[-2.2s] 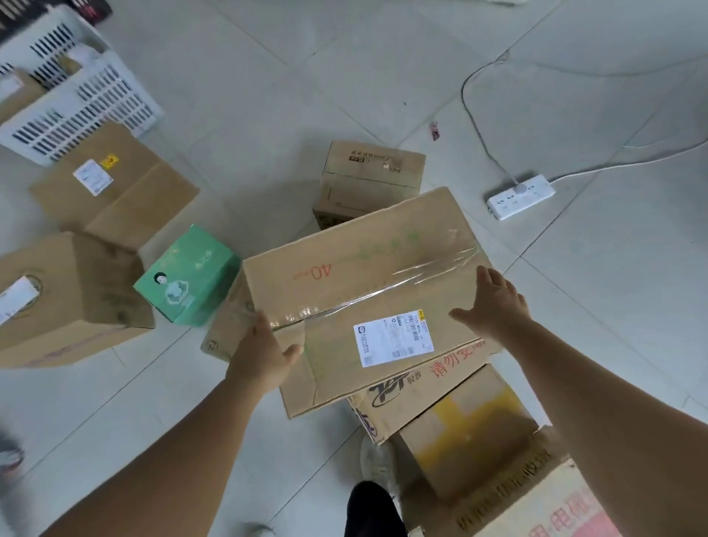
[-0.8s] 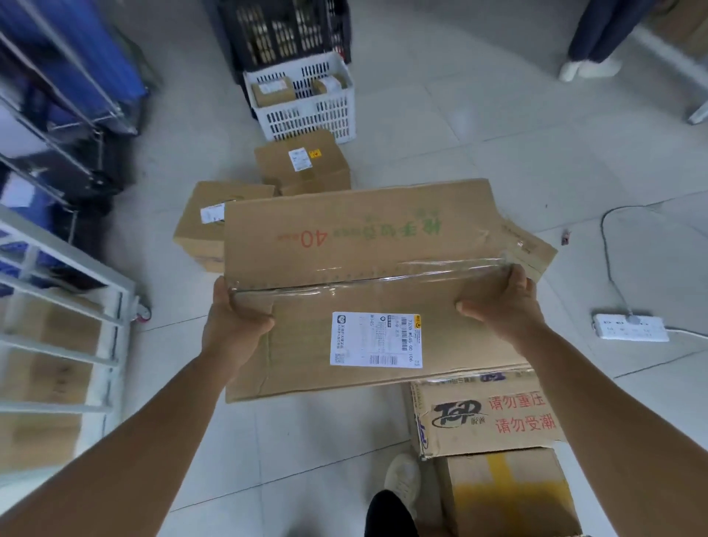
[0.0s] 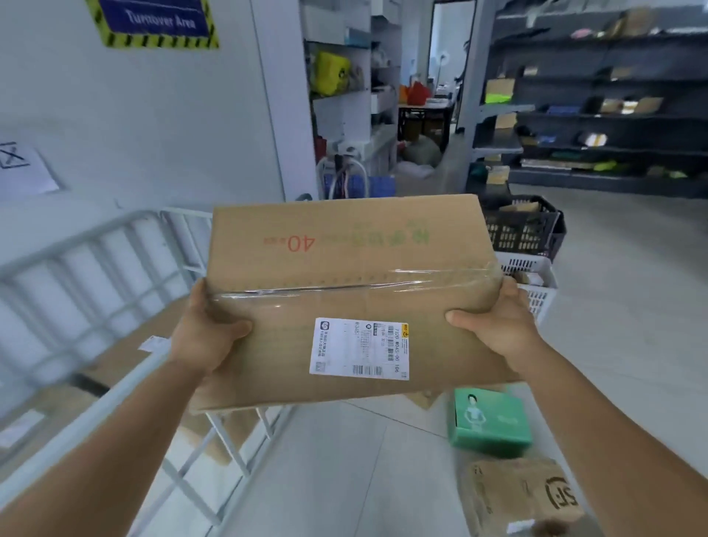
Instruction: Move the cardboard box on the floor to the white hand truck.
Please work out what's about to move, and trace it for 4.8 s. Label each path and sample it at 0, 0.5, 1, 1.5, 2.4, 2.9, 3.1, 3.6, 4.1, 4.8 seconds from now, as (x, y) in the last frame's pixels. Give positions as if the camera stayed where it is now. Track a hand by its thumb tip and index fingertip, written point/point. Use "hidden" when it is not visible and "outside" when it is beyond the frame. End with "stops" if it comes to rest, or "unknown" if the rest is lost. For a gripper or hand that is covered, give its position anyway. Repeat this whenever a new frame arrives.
cardboard box with red 40 and green print: (354, 299) (144, 249) outside outside (23, 500) (54, 528) (63, 533) (55, 529) outside outside
left hand: (248, 320)/(207, 275) outside outside outside outside outside outside outside outside (38, 417)/(25, 371)
right hand: (444, 310)/(496, 278) (273, 240)/(321, 199) (35, 262)/(104, 204) outside/(42, 319) (94, 440)/(122, 406) (117, 468)/(145, 439) (124, 472)/(149, 440) (116, 474)/(131, 442) (55, 459)/(54, 422) (103, 389)/(129, 338)

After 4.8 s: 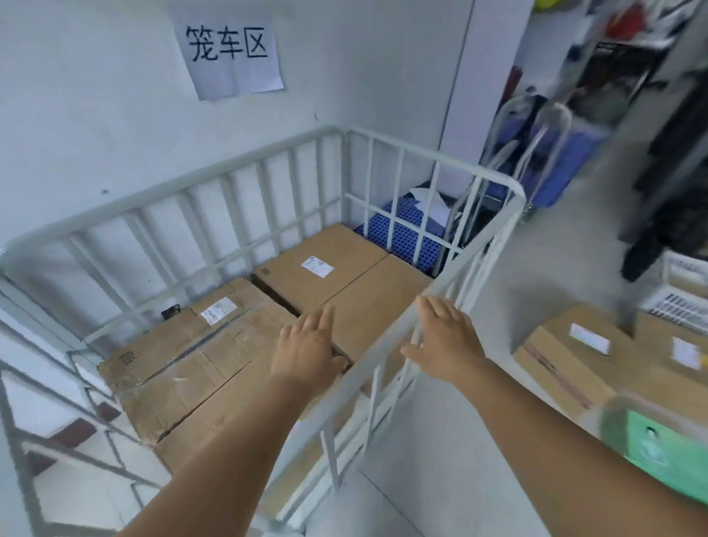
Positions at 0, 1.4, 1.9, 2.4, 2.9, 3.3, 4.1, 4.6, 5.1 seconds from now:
left hand: (345, 348)/(330, 295) outside unknown

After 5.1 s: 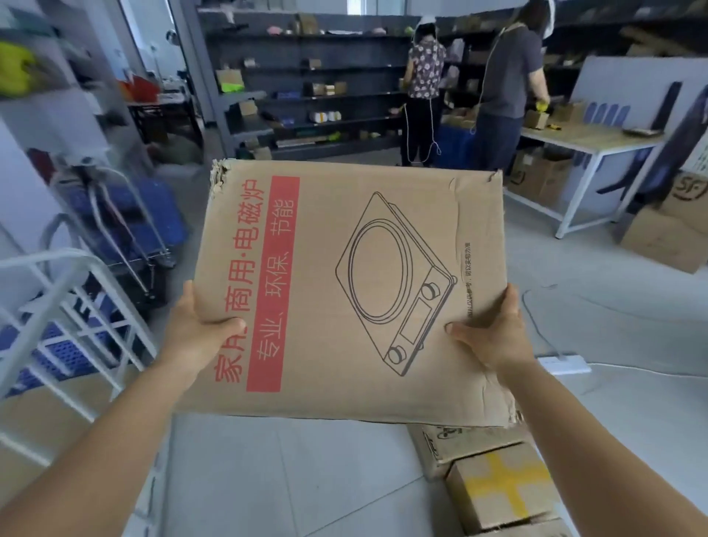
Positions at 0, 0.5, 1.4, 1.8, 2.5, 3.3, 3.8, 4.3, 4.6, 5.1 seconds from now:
induction cooker box with red stripe: (352, 290) (108, 259) outside outside outside outside outside outside outside outside
left hand: (243, 324)/(219, 293) outside outside outside outside outside outside outside outside outside
right hand: (447, 327)/(496, 286) (208, 264)/(253, 217) outside outside outside outside outside outside outside outside

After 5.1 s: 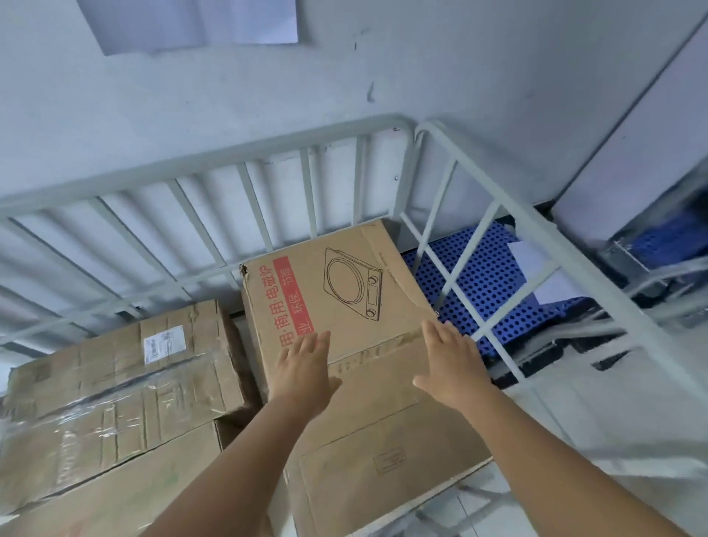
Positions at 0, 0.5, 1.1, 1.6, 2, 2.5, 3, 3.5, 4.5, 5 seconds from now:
left hand: (341, 369)/(324, 318) outside/(496, 465) unknown
right hand: (412, 369)/(424, 311) outside unknown

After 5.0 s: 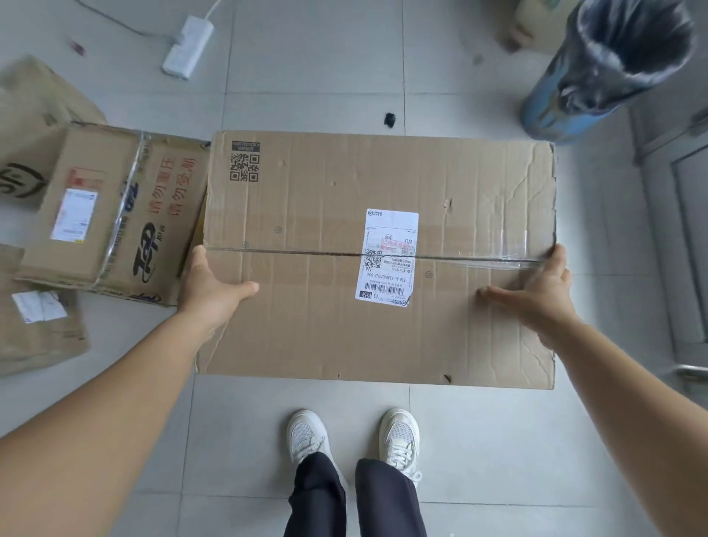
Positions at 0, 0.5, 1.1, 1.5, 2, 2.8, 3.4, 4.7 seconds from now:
long cardboard box with QR code: (379, 259) (191, 157) hidden hidden hidden hidden hidden outside
left hand: (255, 281)/(198, 240) outside unknown
right hand: (481, 289)/(548, 246) (438, 145)/outside unknown

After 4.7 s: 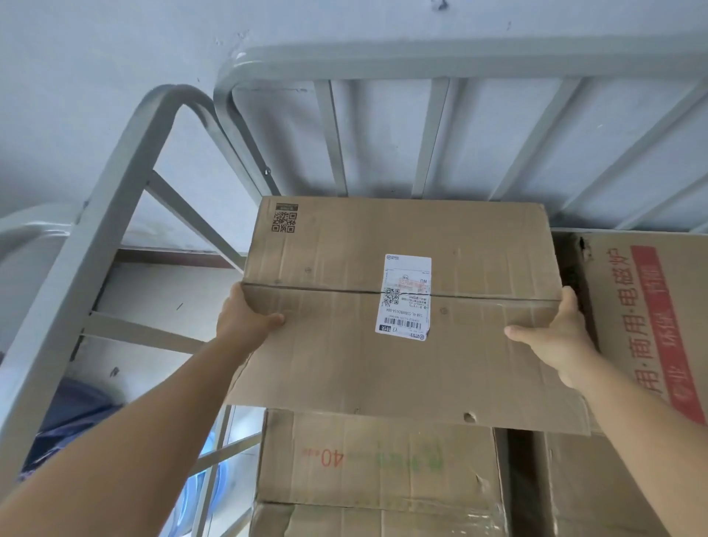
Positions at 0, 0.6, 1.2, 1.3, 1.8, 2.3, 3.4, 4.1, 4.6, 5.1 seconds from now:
left hand: (284, 317)/(254, 290) (308, 342)/(278, 289) outside/(484, 445) outside unknown
right hand: (505, 330)/(561, 284) (494, 338)/(549, 284) outside outside unknown

